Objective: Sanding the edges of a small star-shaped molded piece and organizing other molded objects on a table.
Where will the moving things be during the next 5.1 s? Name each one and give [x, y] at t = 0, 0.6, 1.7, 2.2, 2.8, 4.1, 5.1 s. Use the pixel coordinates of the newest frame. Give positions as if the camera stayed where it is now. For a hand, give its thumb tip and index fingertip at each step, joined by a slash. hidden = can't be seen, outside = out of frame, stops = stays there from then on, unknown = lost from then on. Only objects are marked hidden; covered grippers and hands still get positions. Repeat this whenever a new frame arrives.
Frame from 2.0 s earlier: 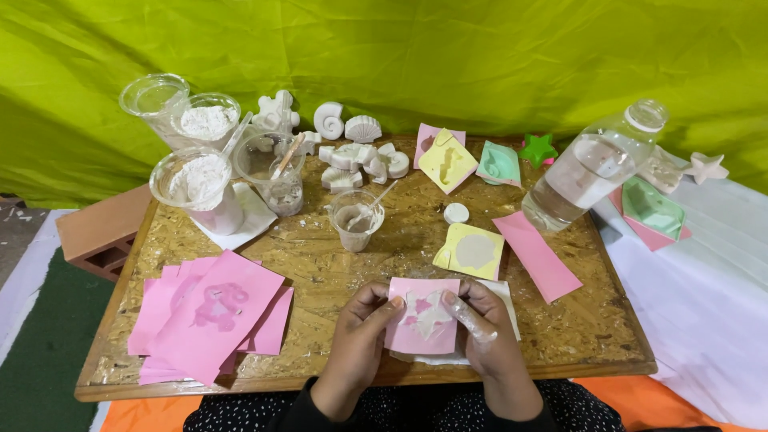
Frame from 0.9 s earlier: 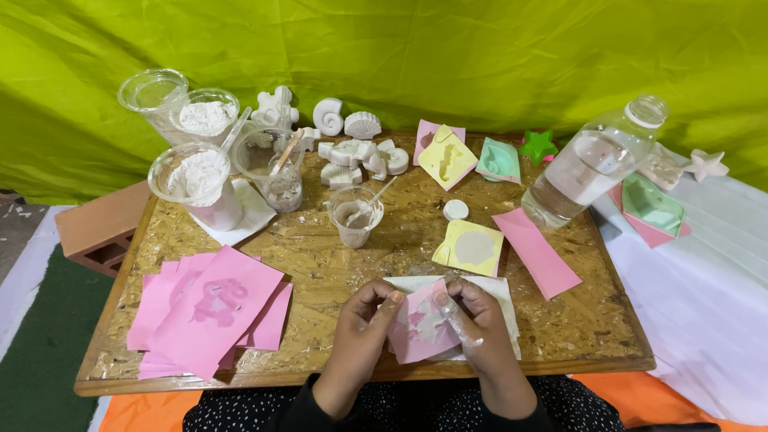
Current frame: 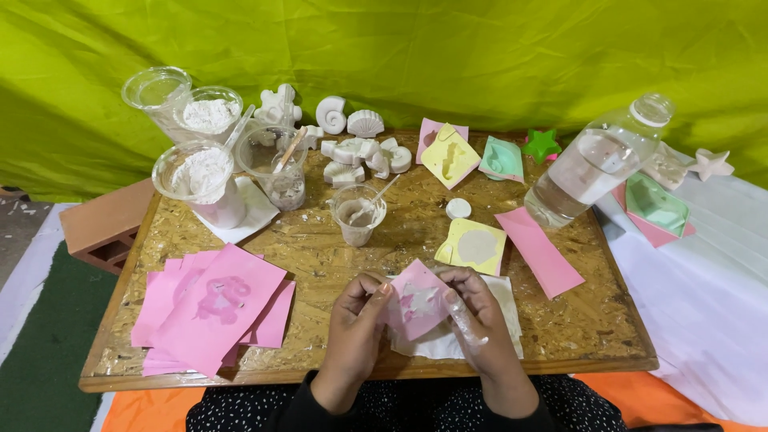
pink silicone star mold: [415, 300] [417, 303] [421, 300] [419, 295] [443, 277] [448, 301] [445, 303]
white plaster star with pink stain: [419, 300] [421, 300] [422, 300] [419, 292] [445, 282] [447, 296] [447, 299]
left hand: [387, 292]/[385, 300] [388, 290]/[387, 294] [390, 289]/[385, 299] [386, 286]/[384, 294] [415, 289]/[419, 282] [422, 297]/[420, 304] [421, 300]/[419, 304]
right hand: [443, 297]/[439, 282] [446, 292]/[447, 293] [440, 296]/[450, 289] [442, 290]/[437, 290] [473, 279]/[469, 278] [467, 277]/[469, 292] [465, 277]/[463, 286]

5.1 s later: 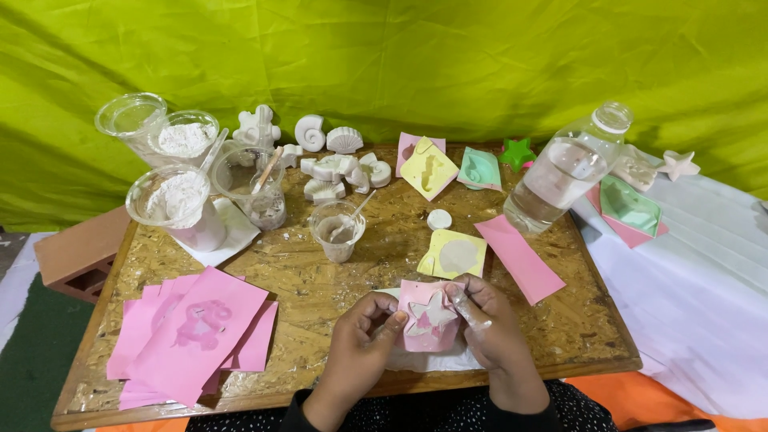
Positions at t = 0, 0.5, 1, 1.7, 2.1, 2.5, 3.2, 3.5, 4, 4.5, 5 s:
pink silicone star mold: [428, 317] [429, 318] [425, 312] [413, 300] [412, 299] [412, 300] [409, 299] [395, 287] [388, 278] [385, 279] [377, 280]
white plaster star with pink stain: [431, 313] [432, 315] [429, 306] [417, 291] [417, 292] [417, 291] [415, 289] [413, 288] [405, 284] [402, 288] [398, 293]
left hand: [404, 316]/[402, 319] [405, 317]/[403, 319] [400, 311]/[397, 315] [389, 306]/[385, 308] [387, 305]/[382, 305] [387, 303]/[380, 307] [386, 305]/[379, 304] [383, 301]/[379, 307] [385, 306]/[379, 305] [376, 305]/[371, 305] [367, 301]/[362, 301]
right hand: [448, 289]/[447, 298] [449, 292]/[448, 297] [449, 287]/[443, 287] [438, 299]/[439, 308] [440, 298]/[438, 304] [440, 300]/[430, 286] [436, 299]/[440, 296] [440, 301]/[445, 268] [399, 332]/[412, 291] [391, 331]/[407, 297] [384, 334]/[410, 300]

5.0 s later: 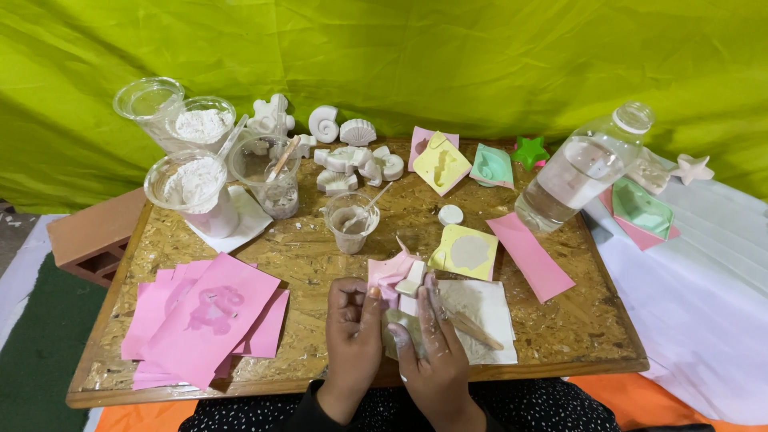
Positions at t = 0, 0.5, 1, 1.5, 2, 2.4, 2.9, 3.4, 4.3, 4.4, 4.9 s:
pink silicone star mold: [390, 274] [390, 277] [388, 277] [393, 281] [385, 282] [375, 281] [356, 291] [345, 289] [337, 277] [337, 277] [323, 276]
white plaster star with pink stain: [410, 287] [413, 289] [418, 290] [434, 289] [433, 284] [444, 276] [445, 276] [440, 282] [446, 283] stops
left hand: [379, 294]/[374, 294] [377, 296]/[378, 294] [371, 293]/[376, 294] [382, 304]/[384, 296] [374, 303]/[383, 284] [363, 301]/[368, 279] [334, 281]/[340, 299] [329, 285]/[317, 267] [377, 315]/[347, 295] [367, 316]/[342, 290] [329, 312]/[329, 287]
right hand: [396, 327]/[423, 294] [406, 322]/[425, 294] [412, 322]/[429, 299] [422, 324]/[449, 298] [428, 316]/[454, 285] [457, 299]/[464, 276] [470, 291]/[473, 294] [461, 298]/[455, 274] [467, 300]/[465, 270] [468, 302]/[466, 272] [472, 304]/[473, 271]

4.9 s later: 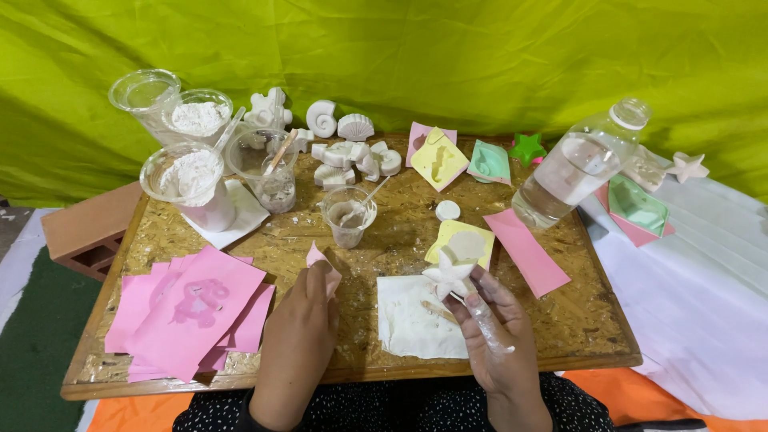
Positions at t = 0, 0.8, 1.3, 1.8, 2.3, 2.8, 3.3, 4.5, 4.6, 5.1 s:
pink silicone star mold: [323, 270] [345, 268] [339, 273] stops
white plaster star with pink stain: [449, 277] [445, 275] [425, 282] [398, 285] [409, 292] [414, 311] stops
flat wooden craft stick: [442, 313] [442, 313] [450, 307] [455, 303] [465, 301] [468, 302] [459, 298] [459, 308] [466, 300] [462, 299]
left hand: [328, 305]/[328, 281] [373, 295]/[332, 270] [416, 321]/[397, 261] [390, 298]/[395, 268] [403, 303]/[409, 277] [412, 329]/[407, 294] [414, 334]/[410, 297] [419, 333]/[407, 298] [415, 332]/[406, 297] [415, 327]/[414, 298]
right hand: [470, 298]/[472, 265] [470, 296]/[473, 268] [430, 315]/[441, 281] [468, 328]/[456, 305] [467, 316]/[470, 318] [467, 323]/[463, 319] [456, 320]/[455, 317] [466, 329]/[461, 329] [468, 323]/[460, 323] [463, 323]/[457, 322]

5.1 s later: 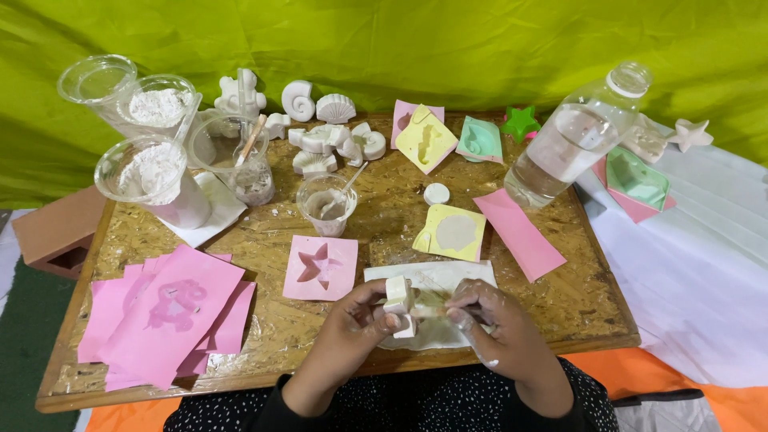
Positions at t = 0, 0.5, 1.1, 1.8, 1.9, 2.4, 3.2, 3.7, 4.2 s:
flat wooden craft stick: [434, 312] [428, 303] [421, 300] [424, 310] [416, 314] [429, 313] [423, 311] [431, 314] [430, 297]
left hand: [402, 322]/[401, 292] [389, 315]/[401, 284] [384, 308]/[395, 278] [382, 308]/[401, 284] [380, 306]/[400, 279] [378, 307]/[404, 276] [380, 308]/[402, 277] [379, 308]/[407, 291] [380, 312]/[411, 289]
right hand: [453, 316]/[446, 315] [443, 314]/[443, 300] [434, 316]/[429, 305] [438, 319]/[435, 319] [438, 327]/[431, 315] [442, 322]/[438, 319] [434, 324]/[431, 320] [446, 320]/[443, 320] [447, 314]/[448, 303]

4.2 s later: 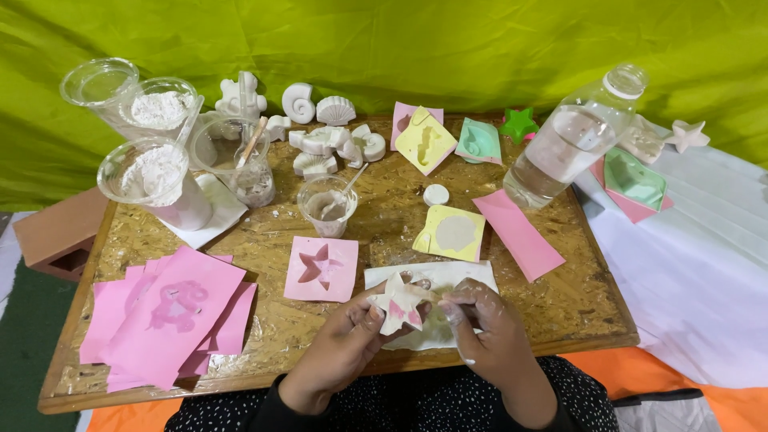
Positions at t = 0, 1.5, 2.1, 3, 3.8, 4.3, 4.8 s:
white plaster star with pink stain: [401, 304] [407, 330] [411, 317] [402, 317] [407, 310] stops
flat wooden craft stick: [430, 296] [445, 314] [461, 300] [456, 302] [415, 307] [426, 299] [413, 306]
left hand: [381, 311]/[411, 288] [387, 328]/[414, 299] [406, 333]/[416, 286] [380, 311]/[412, 279] [393, 318]/[401, 278] stops
right hand: [447, 313]/[448, 302] [461, 320]/[449, 309] [432, 314]/[428, 315] [465, 305]/[457, 301] [438, 321]/[438, 312] [441, 311]/[444, 302] [436, 319]/[440, 309]

